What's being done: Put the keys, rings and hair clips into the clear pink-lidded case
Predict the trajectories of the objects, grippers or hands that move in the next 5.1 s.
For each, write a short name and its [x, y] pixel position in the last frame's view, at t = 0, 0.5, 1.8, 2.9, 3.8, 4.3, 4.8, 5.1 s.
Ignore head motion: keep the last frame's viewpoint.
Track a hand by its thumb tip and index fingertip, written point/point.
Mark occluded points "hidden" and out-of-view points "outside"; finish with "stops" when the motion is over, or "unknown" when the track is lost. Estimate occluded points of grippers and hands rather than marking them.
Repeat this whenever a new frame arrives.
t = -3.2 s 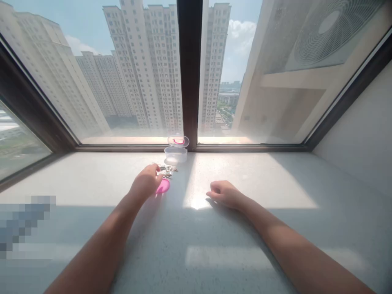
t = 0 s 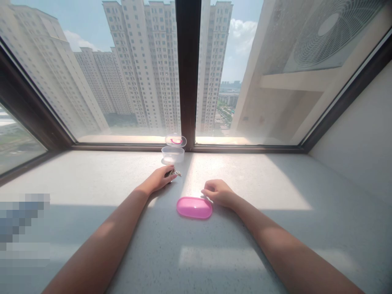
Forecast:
clear plastic case with pink handle: [173, 151] [173, 151] [173, 151] [173, 151] [173, 151] [178, 152] [204, 163] [203, 164]
left hand: [177, 176]/[178, 171] [179, 175]/[177, 169] [182, 184]/[183, 171] [185, 179]/[185, 168] [172, 162]/[174, 153] [175, 157]/[176, 160] [200, 169]/[201, 169] [201, 168]/[203, 166]

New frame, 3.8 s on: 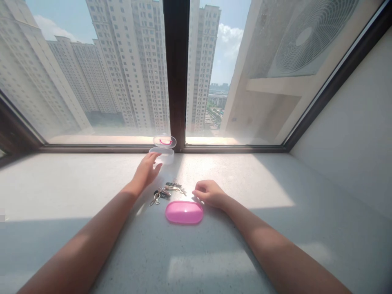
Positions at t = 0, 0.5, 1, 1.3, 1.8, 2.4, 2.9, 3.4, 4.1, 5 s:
pink oval plastic lid: [184, 212] [184, 212] [184, 212] [184, 212] [184, 212] [184, 212] [184, 212] [184, 212] [183, 213] [172, 218]
clear plastic case with pink handle: [163, 151] [167, 153] [194, 165] stops
left hand: [161, 164]/[163, 155] [164, 159]/[165, 162] [190, 170]/[192, 170] [191, 169]/[193, 167] [191, 169]/[194, 163] [187, 168]/[192, 159] [181, 162]/[185, 156] [166, 186]/[166, 184] [159, 199]/[152, 199] [157, 190]/[154, 192]
right hand: [195, 193]/[198, 197] [196, 191]/[198, 195] [196, 191]/[199, 195] [195, 191]/[198, 195] [195, 191]/[199, 195] [195, 191]/[197, 195] [195, 191]/[197, 195] [194, 192]/[197, 196] [188, 230]/[187, 214] [184, 202]/[184, 202]

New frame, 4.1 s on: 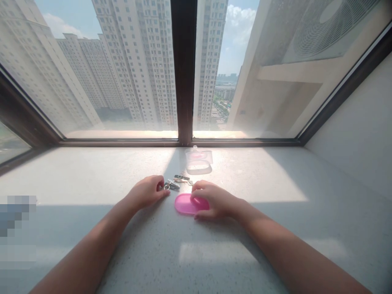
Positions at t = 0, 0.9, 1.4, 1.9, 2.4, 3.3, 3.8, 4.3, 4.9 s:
pink oval plastic lid: [192, 204] [182, 209] [182, 209] [182, 209] [182, 209] [182, 209] [182, 209] [173, 207] [151, 189]
twisted metal ring: [166, 187] [163, 182] [166, 181] [169, 179] [176, 177] [174, 179] hidden hidden [156, 179]
twisted metal ring: [190, 183] [193, 184] [195, 185] [200, 181] [203, 172] [199, 174] [197, 179] stops
left hand: [168, 190]/[162, 190] [166, 182]/[163, 184] [174, 186]/[182, 183] [175, 181]/[175, 181] [178, 182]/[171, 182] [177, 188]/[180, 178] [185, 194]/[182, 193] [172, 207]/[171, 206] [159, 182]/[151, 191]
right hand: [197, 220]/[195, 205] [193, 194]/[193, 194] [201, 187]/[198, 191] [205, 183]/[201, 180] [205, 181]/[204, 172] [198, 183]/[196, 182] [197, 190]/[196, 188] stops

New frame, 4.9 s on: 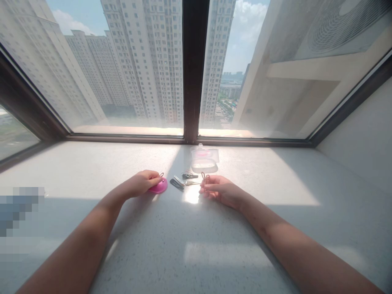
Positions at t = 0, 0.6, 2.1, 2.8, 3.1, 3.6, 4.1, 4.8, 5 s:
pink oval plastic lid: [157, 186] [164, 173] stops
twisted metal ring: [161, 176] [160, 166] [187, 184] [189, 186] stops
twisted metal ring: [203, 177] [204, 177] [203, 184] [201, 184] stops
left hand: [164, 179]/[156, 188] [163, 160]/[165, 168] [194, 197]/[193, 194] [195, 201]/[196, 196] stops
right hand: [205, 188]/[204, 187] [204, 189]/[203, 187] [201, 198]/[201, 194] [201, 198]/[205, 193] [201, 201]/[203, 193] stops

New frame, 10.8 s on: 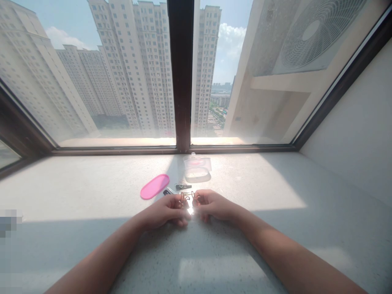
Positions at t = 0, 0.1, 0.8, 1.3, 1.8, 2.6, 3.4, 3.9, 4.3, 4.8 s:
twisted metal ring: [184, 198] [184, 198] [184, 199] [184, 198] [184, 198] [187, 200] [190, 197] [191, 194] [191, 203] [189, 209]
left hand: [190, 215]/[192, 210] [190, 215]/[192, 211] [190, 216]/[191, 212] [190, 216]/[191, 210] [190, 216]/[191, 211] [191, 214]/[191, 213] [193, 205]/[192, 214] [194, 202]/[195, 209] [193, 208]/[192, 216] [192, 213]/[191, 219]
right hand: [193, 211]/[197, 207] [193, 211]/[197, 207] [194, 211]/[197, 207] [194, 211]/[196, 209] [194, 212]/[196, 210] [194, 213]/[194, 213] [191, 205]/[195, 214] [191, 205]/[201, 206] [195, 199]/[192, 193] [195, 203]/[191, 190]

